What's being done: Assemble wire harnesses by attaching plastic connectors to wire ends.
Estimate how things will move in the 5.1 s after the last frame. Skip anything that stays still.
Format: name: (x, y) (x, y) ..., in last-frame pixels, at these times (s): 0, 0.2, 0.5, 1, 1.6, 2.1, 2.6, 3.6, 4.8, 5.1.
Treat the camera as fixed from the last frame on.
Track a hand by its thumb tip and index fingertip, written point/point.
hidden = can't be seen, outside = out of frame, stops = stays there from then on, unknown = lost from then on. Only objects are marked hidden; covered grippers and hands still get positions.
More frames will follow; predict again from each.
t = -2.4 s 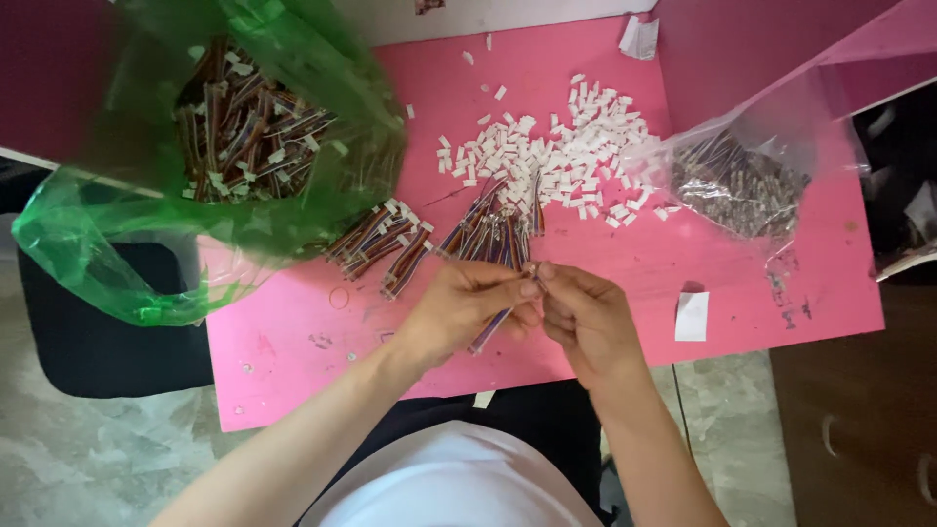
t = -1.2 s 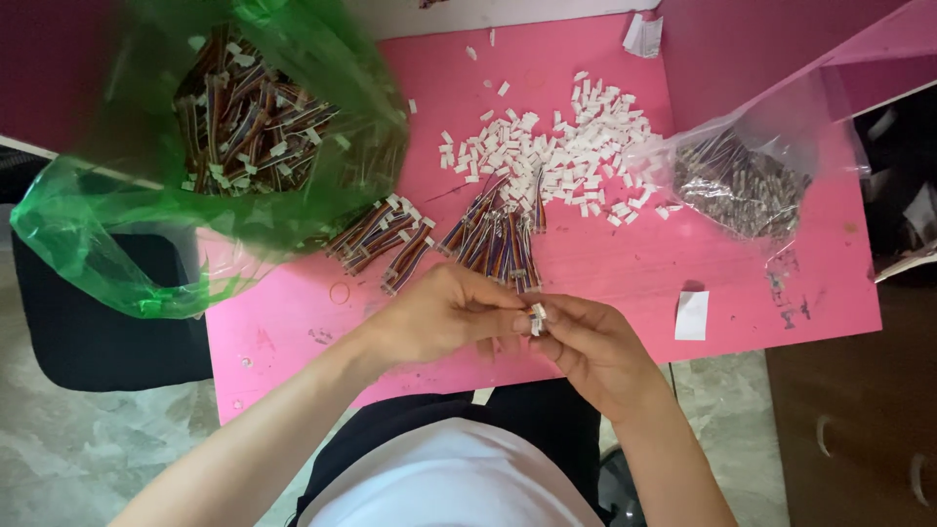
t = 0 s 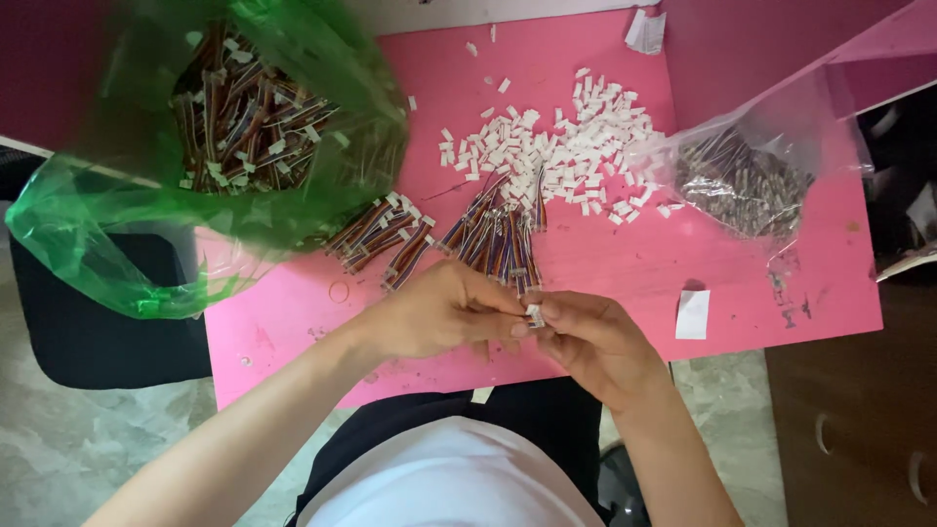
multicolored ribbon wire: (480, 316) (481, 315) (472, 321) (461, 327) (461, 326) (483, 299) (480, 299) (462, 297) (402, 250) hidden
white plastic connector: (534, 315) (538, 314) (539, 313) (534, 317) (537, 315) (531, 295) (525, 290) (506, 289) (433, 239) hidden
left hand: (519, 330)/(524, 335) (520, 327)/(524, 337) (522, 329)/(531, 331) (513, 325)/(513, 338) (517, 321)/(518, 334) (517, 310)/(498, 322) (502, 310)/(501, 309) (485, 299)/(475, 303) (404, 250)/(401, 233) (508, 235)/(505, 233)
right hand: (556, 311)/(534, 299) (558, 311)/(537, 300) (558, 313)/(539, 303) (560, 320)/(539, 301) (560, 321)/(541, 301) (534, 305)/(528, 292) (527, 303)/(523, 294) (508, 302)/(504, 290) (581, 125)/(596, 113) (600, 100)/(603, 105)

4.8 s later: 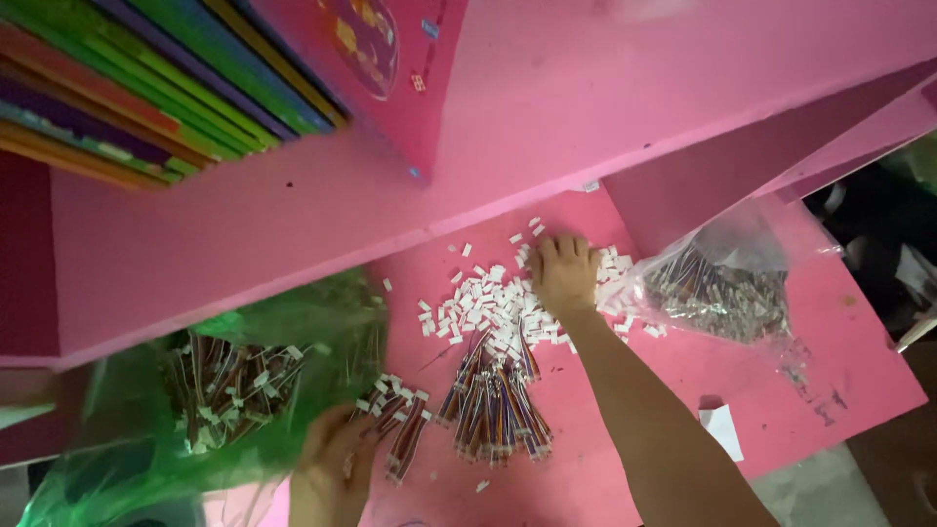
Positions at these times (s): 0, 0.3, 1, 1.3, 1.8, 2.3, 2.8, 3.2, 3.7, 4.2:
multicolored ribbon wire: hidden hidden (497, 366) (504, 405) (485, 495) (457, 511) (451, 526) outside outside outside
handful of white plastic connectors: (565, 272) (567, 264) (551, 422) (542, 469) (549, 486) (541, 499) (548, 521) outside outside outside
white plastic connector: hidden hidden hidden hidden hidden (501, 469) (501, 476) (508, 502) (501, 508) (500, 507)
left hand: (371, 435)/(366, 417) (472, 406)/(470, 401) (496, 372)/(505, 373) (490, 413)/(513, 406) (503, 470)/(524, 471) (482, 500)/(502, 497) (483, 522)/(504, 522) outside outside outside
right hand: (533, 256)/(545, 242) (544, 238)/(548, 240) (545, 372)/(536, 394) (517, 429)/(510, 436) (532, 430)/(507, 445) (536, 457)/(489, 441) (517, 485)/(486, 452) (520, 516)/(499, 488) (522, 511)/(495, 495) (524, 505)/(501, 489)

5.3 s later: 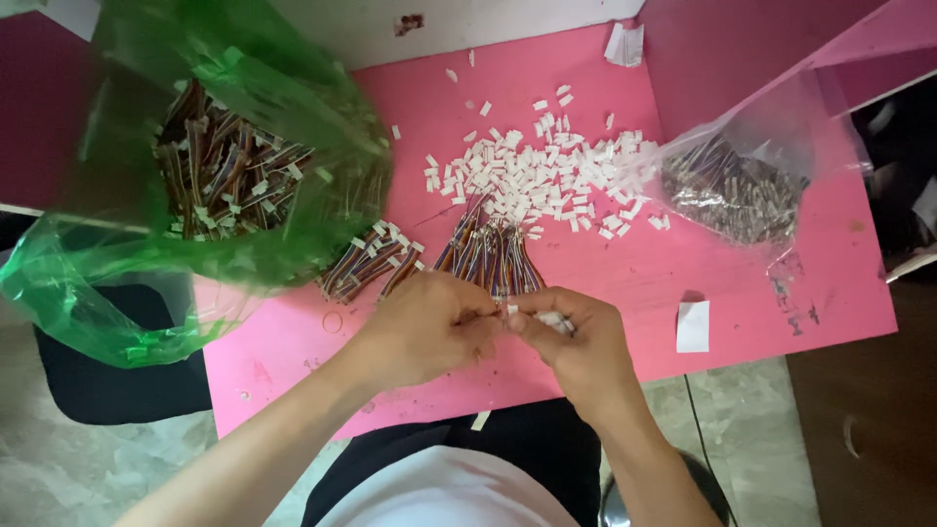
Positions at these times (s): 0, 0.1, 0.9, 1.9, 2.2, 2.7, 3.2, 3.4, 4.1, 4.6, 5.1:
multicolored ribbon wire: (463, 318) (456, 321) (359, 257) hidden hidden hidden hidden hidden hidden hidden hidden
multicolored ribbon wire: hidden hidden hidden (491, 268) (485, 262) (484, 275) (490, 351) (495, 342) (463, 348) (457, 351) (445, 352)
handful of white plastic connectors: (553, 321) (549, 327) (569, 321) (544, 312) (536, 309) (544, 330) (564, 342) (562, 338) (555, 351) (552, 353) (566, 360)
white plastic connector: (511, 310) (505, 321) (382, 236) hidden hidden hidden hidden hidden hidden hidden hidden
left hand: (489, 335)/(484, 337) (494, 329)/(481, 337) (377, 256)/(376, 251) (493, 284)/(501, 275) (492, 265)/(509, 270) (480, 238)/(510, 245) (515, 326)/(537, 335) (519, 308)/(535, 325) (497, 333)/(515, 338) (497, 329)/(515, 334) (492, 342)/(497, 352)
right hand: (515, 322)/(511, 312) (506, 331)/(503, 318) (567, 274)/(545, 289) (508, 293)/(498, 302) (499, 306)/(489, 305) (501, 322)/(497, 314) (529, 289)/(517, 312) (533, 283)/(519, 290) (533, 312)/(500, 293) (533, 315)/(512, 304) (540, 324)/(523, 311)

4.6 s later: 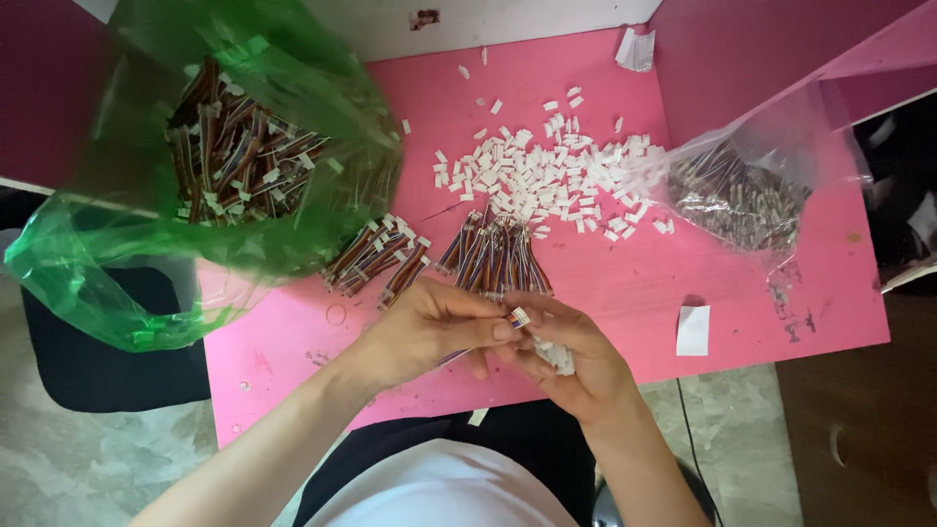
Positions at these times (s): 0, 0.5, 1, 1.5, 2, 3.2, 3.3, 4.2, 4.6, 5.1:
multicolored ribbon wire: (464, 348) (452, 349) (446, 345) (446, 343) (446, 344) (444, 344) (444, 344) (459, 323) stops
handful of white plastic connectors: (555, 354) (568, 361) (578, 365) (579, 363) (578, 364) (572, 336) (572, 334) (554, 328) stops
left hand: (505, 328)/(521, 334) (499, 341)/(502, 351) (494, 336)/(502, 349) (500, 336)/(500, 350) (497, 337)/(499, 352) (497, 334)/(495, 347) (494, 334)/(495, 348) (488, 327)/(485, 337) (489, 326)/(481, 343) (478, 324)/(479, 328)
right hand: (538, 316)/(517, 305) (544, 325)/(527, 311) (545, 334)/(528, 315) (545, 330)/(527, 315) (541, 335)/(525, 319) (535, 334)/(522, 317) (531, 336)/(523, 317) (513, 334)/(509, 315) (509, 338)/(506, 318) (512, 327)/(508, 312)

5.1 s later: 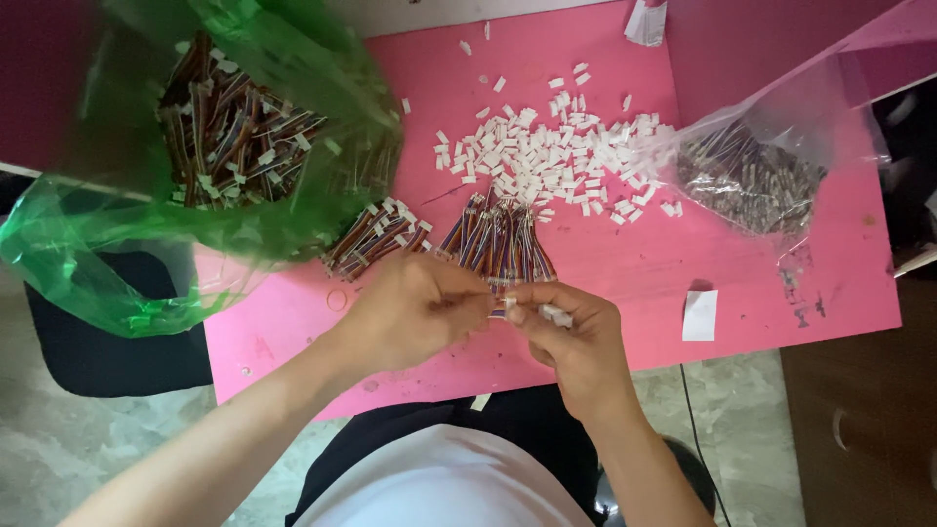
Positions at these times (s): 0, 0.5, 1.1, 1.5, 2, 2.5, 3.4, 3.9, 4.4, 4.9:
multicolored ribbon wire: (460, 306) (454, 309) (453, 311) (359, 238) hidden hidden hidden hidden hidden hidden
multicolored ribbon wire: hidden hidden hidden hidden (476, 238) (504, 250) (486, 316) (471, 323) (453, 333) (454, 330)
handful of white plastic connectors: (556, 316) (549, 315) (540, 318) (557, 336) (516, 318) (534, 339) (567, 329) (564, 348) (578, 351) (583, 351)
white plastic connector: hidden hidden hidden hidden hidden hidden (531, 280) (527, 315) stops
left hand: (480, 309)/(481, 314) (478, 316)/(478, 325) (473, 314)/(481, 313) (385, 237)/(383, 223) (457, 244)/(447, 234) (517, 282)/(527, 283) (519, 291)/(524, 310) (510, 323)/(515, 343) (502, 325)/(500, 343) (507, 322)/(499, 343)
right hand: (515, 313)/(511, 298) (510, 316)/(507, 300) (496, 317)/(496, 301) (548, 290)/(529, 303) (497, 266)/(478, 276) (517, 301)/(512, 314) (545, 273)/(537, 279) (541, 333)/(517, 296) (541, 326)/(531, 307) (545, 327)/(535, 306)

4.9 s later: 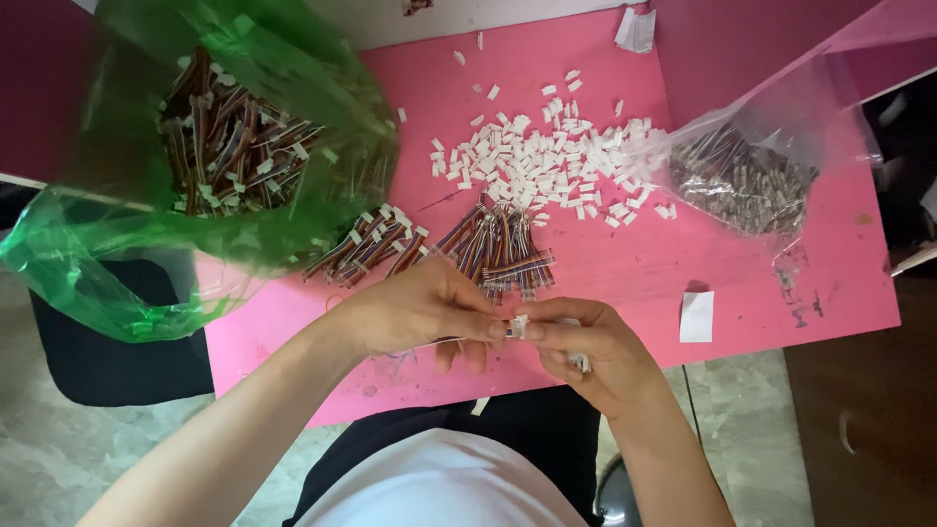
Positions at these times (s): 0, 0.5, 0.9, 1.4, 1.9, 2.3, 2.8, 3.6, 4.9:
multicolored ribbon wire: (447, 340) (444, 340) (440, 340) (464, 319) (463, 315) (457, 317) (338, 267) stops
multicolored ribbon wire: (518, 265) (518, 265) (518, 265) (518, 265) (518, 265) (518, 265) (518, 265) (511, 266) (457, 331)
handful of white plastic connectors: (578, 357) (571, 347) (566, 329) (561, 322) (558, 320) (544, 322) (591, 326) hidden (559, 335)
white plastic connector: (518, 325) (514, 327) (512, 329) (513, 324) (511, 310) (501, 310) (375, 262) stops
left hand: (500, 330)/(494, 351) (494, 336)/(501, 339) (491, 336)/(500, 347) (491, 336)/(497, 341) (490, 324)/(493, 332) (475, 328)/(477, 327) (483, 280)/(479, 264) (517, 294)/(530, 291) (499, 310)/(507, 324)
right hand: (540, 334)/(530, 313) (533, 333)/(522, 315) (529, 338)/(518, 320) (526, 334)/(517, 320) (514, 321)/(510, 306) (507, 326)/(502, 311) (588, 272)/(566, 279) (522, 315)/(511, 315) (561, 306)/(508, 277)

